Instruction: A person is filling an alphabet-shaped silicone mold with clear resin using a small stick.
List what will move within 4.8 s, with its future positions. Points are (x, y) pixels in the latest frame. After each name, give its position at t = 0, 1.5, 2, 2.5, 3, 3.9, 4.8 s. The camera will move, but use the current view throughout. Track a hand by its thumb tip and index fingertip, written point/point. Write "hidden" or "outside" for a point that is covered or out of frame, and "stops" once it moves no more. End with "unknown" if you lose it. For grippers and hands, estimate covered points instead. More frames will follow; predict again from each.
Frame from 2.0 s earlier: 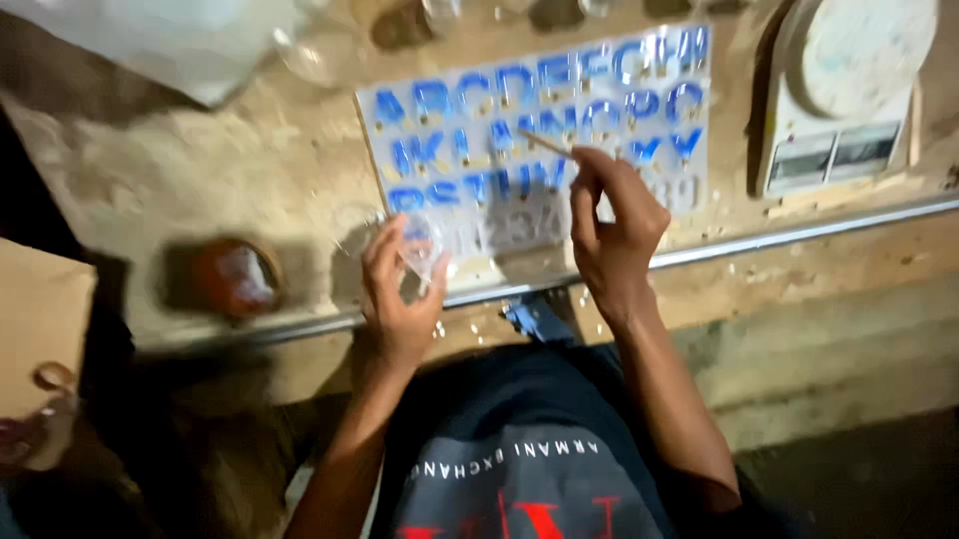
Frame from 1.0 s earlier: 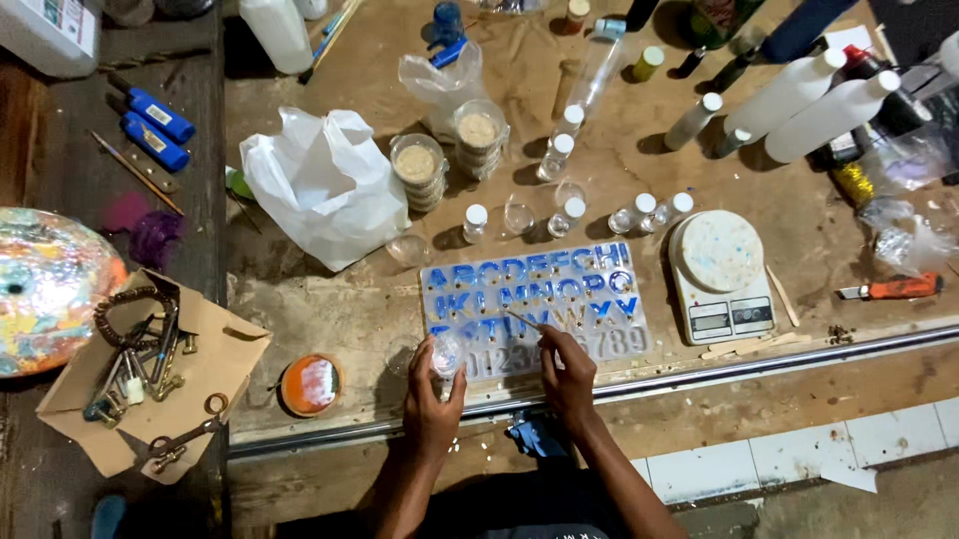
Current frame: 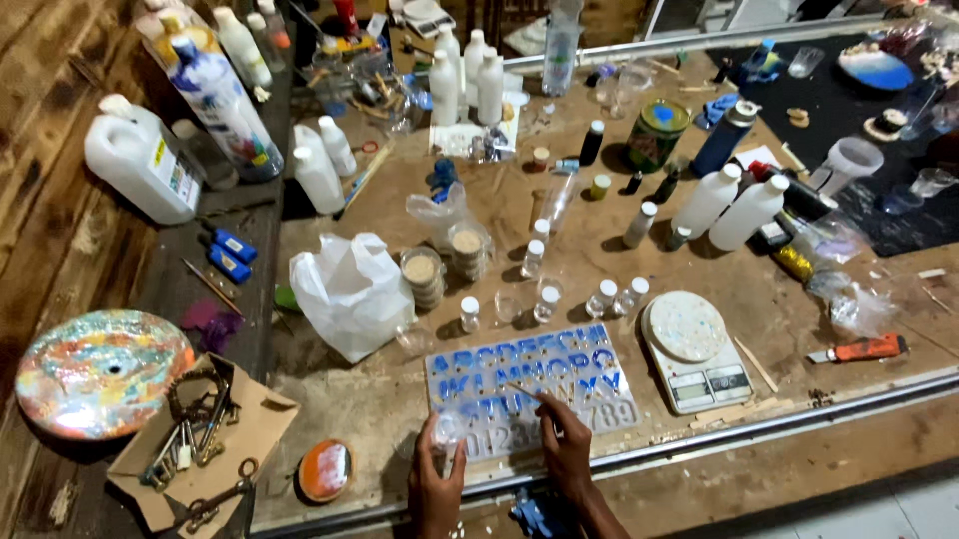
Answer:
small clear plastic cup: (447, 431) hidden (420, 429) (438, 429) (512, 395) (525, 374) (528, 368)
small wooden stick: (524, 392) (523, 395) (527, 393) (562, 384) (577, 380) (550, 382) (543, 362)
right hand: (545, 415)/(540, 394) (540, 414)/(530, 402) (549, 417)/(544, 390) (589, 408)/(582, 389) (601, 403)/(593, 388) (553, 405)/(545, 387) (559, 386)/(551, 370)

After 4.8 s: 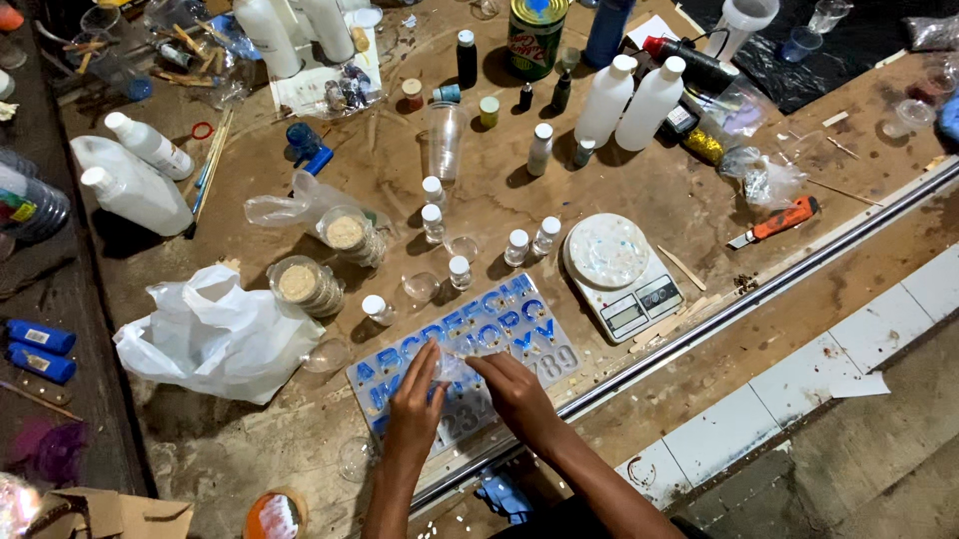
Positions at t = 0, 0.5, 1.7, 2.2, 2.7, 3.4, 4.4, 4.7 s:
small clear plastic cup: (447, 364) (459, 365) (418, 385) (429, 378) (430, 380) (431, 376) (450, 375) (450, 370)
small wooden stick: (458, 356) (489, 363) (480, 363) (481, 358) (478, 358) (480, 349) (478, 363) (492, 359)
left hand: (448, 388)/(439, 345) (449, 384)/(445, 347) (429, 397)/(412, 369) (436, 397)/(423, 366) (437, 398)/(421, 366) (437, 395)/(423, 363) (457, 392)/(450, 354) (455, 389)/(449, 353)
right hand: (483, 375)/(469, 363) (503, 378)/(489, 362) (499, 377)/(489, 364) (512, 373)/(499, 360) (500, 375)/(490, 359) (504, 365)/(493, 354) (504, 378)/(492, 366) (512, 373)/(502, 361)

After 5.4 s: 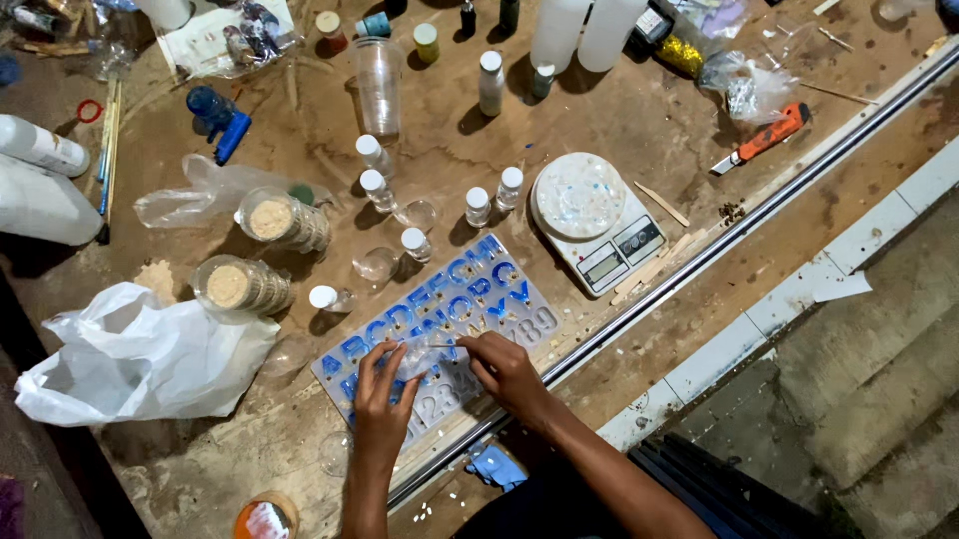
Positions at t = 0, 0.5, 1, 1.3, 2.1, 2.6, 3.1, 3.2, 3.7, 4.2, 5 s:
small clear plastic cup: (414, 359) (416, 359) (418, 358) (417, 355) (413, 351) (408, 343) (409, 343) (411, 343) (421, 344) (428, 343) (436, 343)
small wooden stick: (444, 344) (457, 336) (453, 337) (459, 334) (456, 333) (468, 333) (479, 338) stops
left hand: (420, 377)/(407, 348) (418, 380)/(408, 348) (420, 378)/(410, 347) (416, 377)/(408, 347) (413, 372)/(403, 343) (409, 359)/(396, 329) (410, 359)/(399, 331) (410, 360)/(400, 332) (413, 364)/(411, 334) (422, 364)/(421, 332) (427, 365)/(428, 334)
right hand: (472, 356)/(458, 345) (486, 344)/(474, 335) (482, 348)/(468, 337) (488, 343)/(476, 333) (485, 342)/(474, 331) (501, 334)/(483, 330) (512, 341)/(500, 334) stops

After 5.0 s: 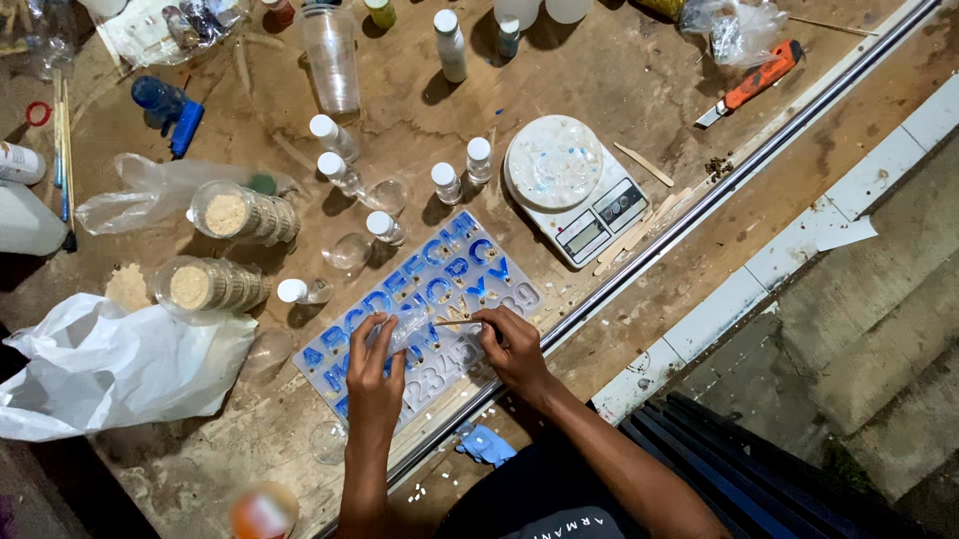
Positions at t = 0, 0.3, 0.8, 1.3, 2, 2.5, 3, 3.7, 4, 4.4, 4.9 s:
small clear plastic cup: (408, 326) (405, 324) (401, 317) (397, 314) (407, 324) (400, 330) (394, 325) (373, 330) (370, 374) (370, 426) (374, 418)
small wooden stick: (457, 320) (457, 321) (456, 321) (457, 323) (462, 322) (445, 310) (442, 299) (441, 298) (437, 303) (425, 307) (422, 307)
left hand: (401, 350)/(397, 318) (397, 345)/(395, 315) (393, 337)/(387, 305) (388, 333)/(383, 301) (399, 346)/(395, 313) (401, 349)/(391, 319) (395, 347)/(380, 315) (383, 345)/(358, 320) (394, 380)/(358, 366) (397, 419)/(354, 418) (401, 416)/(359, 419)
right hand: (486, 323)/(473, 319) (486, 323)/(473, 318) (486, 319)/(471, 318) (486, 319)/(471, 318) (492, 317)/(479, 318) (480, 316)/(466, 308) (472, 288)/(456, 287) (471, 283)/(456, 284) (466, 300)/(450, 297) (457, 317)/(437, 306) (452, 319)/(436, 308)

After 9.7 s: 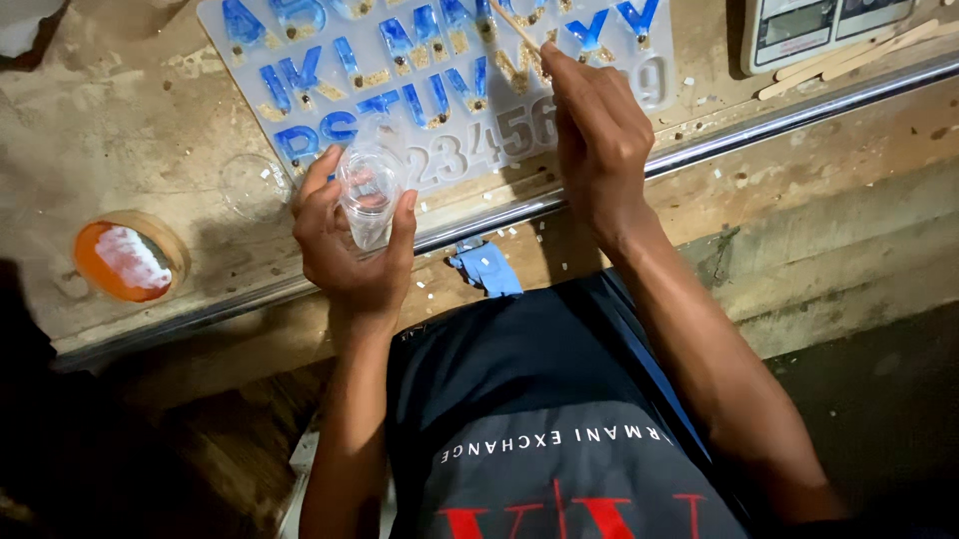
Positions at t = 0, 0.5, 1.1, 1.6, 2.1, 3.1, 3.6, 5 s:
small wooden stick: (518, 28) (521, 40) (517, 33) (514, 32) (514, 31) (515, 32) (514, 37) (527, 49)
right hand: (556, 89)/(553, 58) (567, 87)/(555, 62) (557, 87)/(547, 57) (558, 89)/(548, 61) (554, 85)/(543, 56) (551, 87)/(542, 57) (558, 87)/(545, 62) (581, 81)/(567, 66)

